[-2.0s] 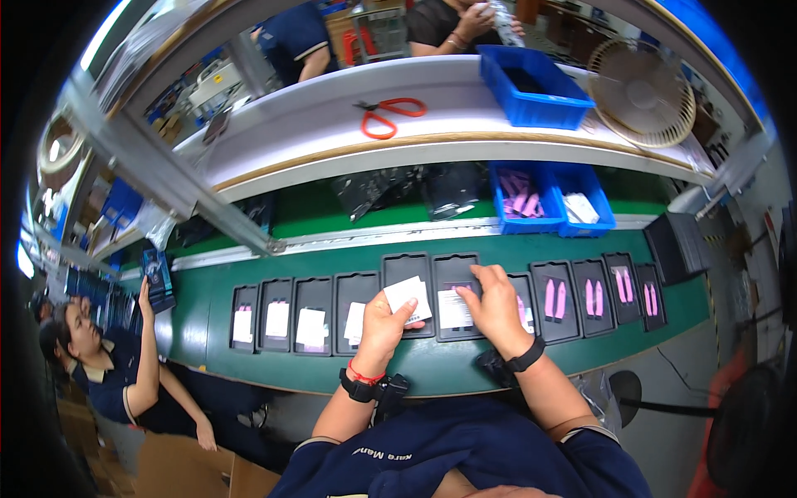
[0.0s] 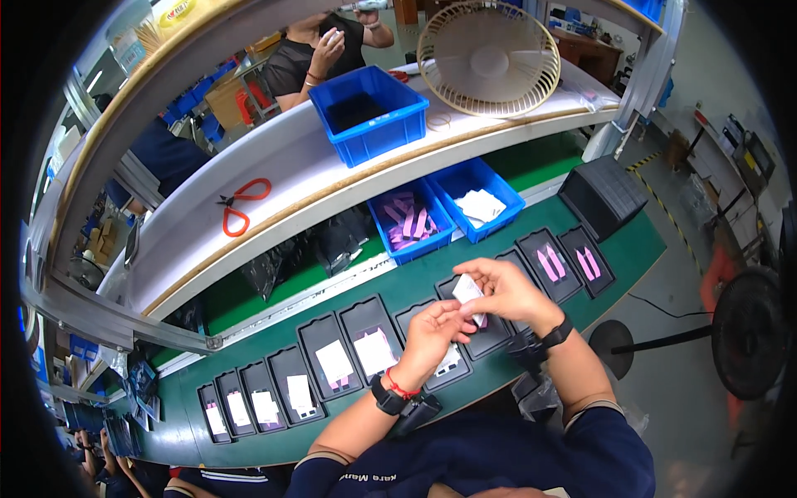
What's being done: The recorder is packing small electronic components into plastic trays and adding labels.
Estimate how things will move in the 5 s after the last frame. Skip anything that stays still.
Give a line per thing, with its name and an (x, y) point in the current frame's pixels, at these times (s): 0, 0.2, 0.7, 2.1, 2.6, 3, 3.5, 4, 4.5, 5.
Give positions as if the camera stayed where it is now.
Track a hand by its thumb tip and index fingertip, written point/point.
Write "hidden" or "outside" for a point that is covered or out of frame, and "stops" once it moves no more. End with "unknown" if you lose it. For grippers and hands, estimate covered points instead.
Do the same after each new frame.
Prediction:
white paper label: (470, 296) (480, 295) (478, 319) hidden hidden hidden hidden hidden (457, 315) (457, 315)
stack of white labels: (479, 207) (479, 207) (473, 203) (459, 301) (460, 301) (463, 298) (467, 293) (481, 294) (476, 191) (476, 204)
white paper label: hidden hidden hidden (474, 302) (493, 303) (514, 289) stops
white paper label: hidden hidden hidden hidden hidden hidden hidden (498, 290) (580, 263) (574, 266)
left hand: (463, 318)/(463, 300) (469, 314)/(469, 298) (475, 332)/(476, 300) (465, 304)/(466, 291) (476, 309)/(474, 294) (474, 303)/(468, 289) (472, 292)/(478, 285) (485, 294)/(487, 283) (467, 187)/(455, 164) (448, 262)/(442, 232)
right hand: (463, 313)/(459, 274) (468, 302)/(472, 279) (479, 211)/(485, 194) (489, 300)/(488, 289) (507, 296)/(507, 295) (520, 281)/(525, 271) (550, 252)/(559, 245) (502, 288)/(504, 294) (589, 258)/(594, 246) (580, 263)/(586, 251)

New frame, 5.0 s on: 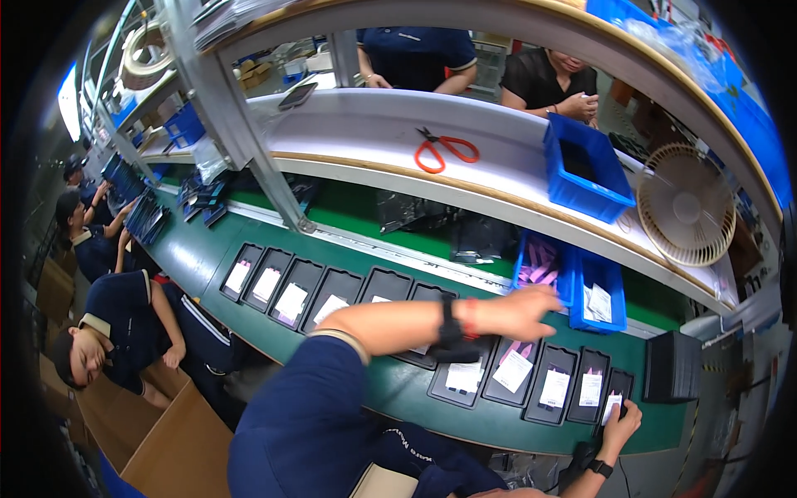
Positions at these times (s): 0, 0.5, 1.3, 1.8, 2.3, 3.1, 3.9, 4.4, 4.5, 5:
component in silver antistatic bag: hidden (392, 209) (205, 259) (214, 243) (204, 234) stops
component in silver antistatic bag: hidden hidden (329, 235) (257, 269) stops
component in silver antistatic bag: hidden hidden hidden hidden (397, 215) (279, 280) stops
component in silver antistatic bag: hidden hidden hidden hidden (416, 213) (320, 294) (319, 300) stops
component in silver antistatic bag: hidden hidden hidden hidden hidden hidden (405, 218) (366, 296) (372, 295) (375, 294)
component in silver antistatic bag: hidden hidden hidden hidden hidden hidden hidden (401, 213) (408, 210) (405, 310)
left hand: (545, 329)/(557, 303) (401, 234)/(407, 212) (251, 301)/(248, 275) (245, 281)/(245, 258) (395, 234)/(403, 212) (290, 327)/(294, 299) (403, 229)/(412, 217) (367, 324)/(382, 307) (379, 350)/(392, 322) (383, 361)/(393, 310)
right hand: (617, 409)/(629, 403) (474, 287)/(479, 268) (356, 240)/(346, 234) (274, 287)/(285, 264) (423, 230)/(424, 207) (328, 326)/(337, 302) (424, 232)/(432, 209) (418, 224)/(417, 199) (425, 215)/(425, 200) (425, 351)/(427, 326)

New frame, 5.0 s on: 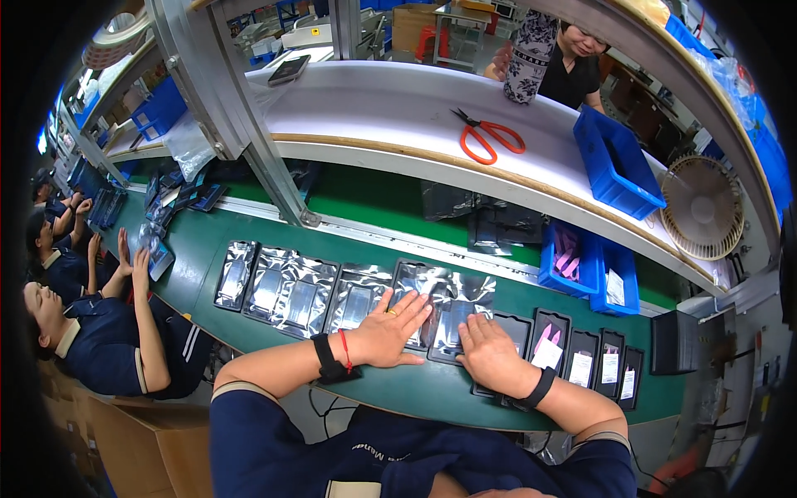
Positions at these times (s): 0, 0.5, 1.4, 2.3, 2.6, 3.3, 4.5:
black plastic tray: (630, 378) (630, 378) (630, 378) (615, 359) (600, 354) (592, 356) (592, 356)
black plastic tray: (609, 364) (609, 364) (609, 364) (584, 350) (565, 341) (561, 346) (561, 346)
black plastic tray: (582, 361) (582, 361) (582, 361) (544, 353) (523, 343) stops
black plastic tray: (548, 345) (548, 345) (548, 345) (519, 342) (496, 332) (486, 334) (486, 334)
white paper label: (628, 383) (628, 383) (628, 383) (615, 361) (595, 360) (586, 360) hidden
component in silver antistatic bag: (420, 299) (424, 316) stops
component in silver antistatic bag: hidden (437, 213) (512, 355) (478, 342) (463, 335) (468, 344) (468, 344)
component in silver antistatic bag: hidden hidden (491, 220) (540, 339) (529, 332) stops
component in silver antistatic bag: hidden hidden hidden hidden hidden (534, 225) (560, 344)
left hand: (422, 363)/(425, 309) (416, 304)/(419, 255) (460, 239)/(481, 221) (525, 385)/(532, 343) (508, 377)/(516, 335) (516, 227)/(514, 207) (514, 220)/(511, 203)
right hand: (468, 349)/(468, 323) (450, 215)/(435, 197) (514, 374)/(539, 337) (607, 358)/(621, 353) (596, 357)/(609, 343) (543, 255)/(539, 239) (536, 223)/(526, 208)

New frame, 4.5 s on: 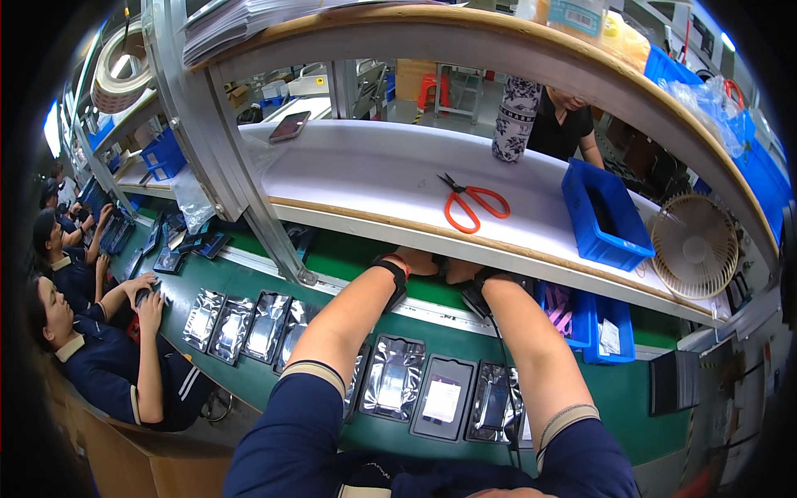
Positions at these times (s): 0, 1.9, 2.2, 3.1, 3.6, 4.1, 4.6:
black plastic tray: (524, 417) (521, 415) (482, 407) hidden hidden hidden hidden
component in silver antistatic bag: (295, 334) (295, 334) (261, 334) hidden hidden hidden hidden
component in silver antistatic bag: (355, 377) (355, 377) (298, 346) (186, 303) stops
component in silver antistatic bag: (394, 376) (394, 376) (333, 370) (195, 305) stops
component in silver antistatic bag: (438, 264) (433, 396) (385, 387) (211, 321) stops
component in silver antistatic bag: (494, 402) (478, 399) (432, 391) (235, 328) stops
component in silver antistatic bag: hidden (517, 413) (474, 403) (281, 349) stops
large stack of black trays: (674, 381) hidden hidden (658, 392) (632, 399) (640, 392) (651, 370)
small stack of black trays: hidden hidden hidden hidden hidden (596, 385) (480, 380)
left hand: (437, 264)/(438, 248) (428, 400)/(406, 376) (309, 361)/(275, 345) (287, 411)/(309, 395) (613, 417)/(585, 429) (598, 412)/(583, 416) (448, 426)/(443, 406)
right hand: (456, 264)/(448, 249) (518, 450)/(528, 403) (476, 444)/(488, 398) (672, 390)/(691, 380) (625, 412)/(642, 407) (634, 395)/(652, 386) (530, 380)/(540, 380)

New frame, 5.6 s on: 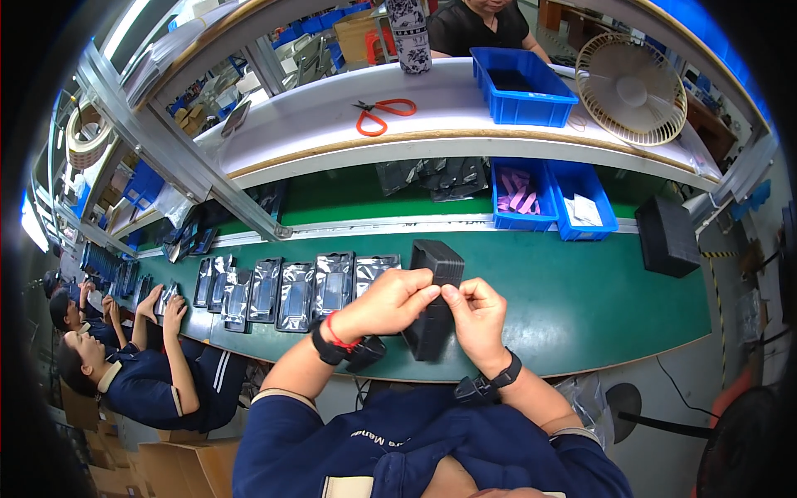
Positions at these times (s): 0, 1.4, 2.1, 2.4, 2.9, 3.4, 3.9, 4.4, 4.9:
small stack of black trays: (432, 299) (465, 329) (559, 296) (550, 296) (524, 309) (555, 311) (565, 320) (582, 317) (618, 326)
black plastic tray: hidden hidden (424, 300) (396, 302) (376, 300) stops
black plastic tray: hidden (545, 298) (491, 306) (448, 302) (423, 288) stops
black plastic tray: hidden hidden hidden hidden hidden hidden (562, 313) (548, 296) (548, 296)
left hand: (437, 293)/(418, 301) (476, 303)/(468, 320) (476, 336)/(477, 299) (434, 339)/(432, 302) (519, 291)/(510, 297) (495, 266)/(483, 286) (559, 287)/(547, 306) (598, 298)/(581, 314) (610, 312)/(595, 321)
right hand: (446, 289)/(452, 298) (490, 290)/(486, 302) (566, 286)/(587, 279) (573, 288)/(579, 284) (530, 289)/(535, 298) (576, 288)/(575, 303) (587, 295)/(585, 308) (600, 300)/(597, 309) (643, 315)/(635, 322)

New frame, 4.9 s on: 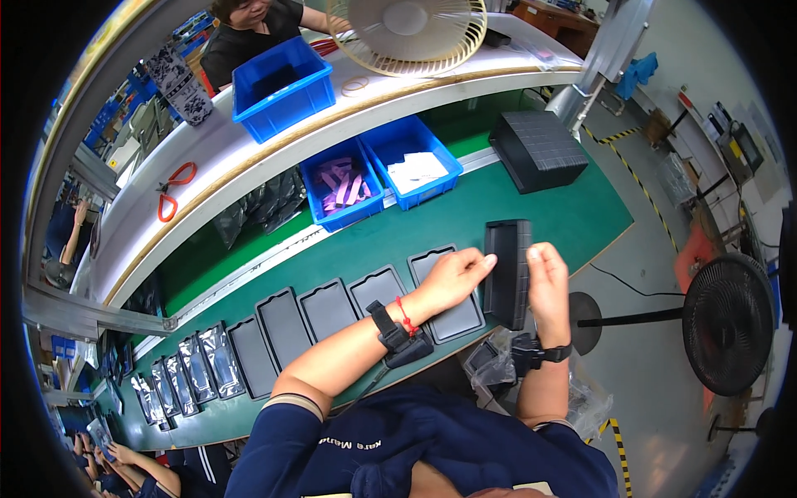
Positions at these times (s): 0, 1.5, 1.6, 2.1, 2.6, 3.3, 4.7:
black plastic tray: (446, 295) (430, 278) (430, 278) (430, 278) (425, 279) (383, 282) (337, 290)
black plastic tray: hidden (466, 245) (468, 246) (483, 268) (467, 265) (448, 271) (398, 272)
black plastic tray: hidden (530, 279) (525, 277) (540, 256) (502, 252) stops
black plastic tray: hidden (568, 225) (568, 225) (568, 225) (571, 230) (530, 238) (490, 235)
left hand: (491, 262)/(480, 276) (512, 283)/(514, 258) (507, 290)/(509, 267) (496, 295)/(501, 257) (470, 344)/(494, 290) (417, 350)/(441, 303) (427, 338)/(441, 299)
right hand: (531, 250)/(526, 261) (539, 274)/(566, 252) (508, 294)/(545, 263) (554, 256)/(558, 242) (538, 254)/(565, 235) (515, 273)/(530, 246) (553, 159)/(561, 144)

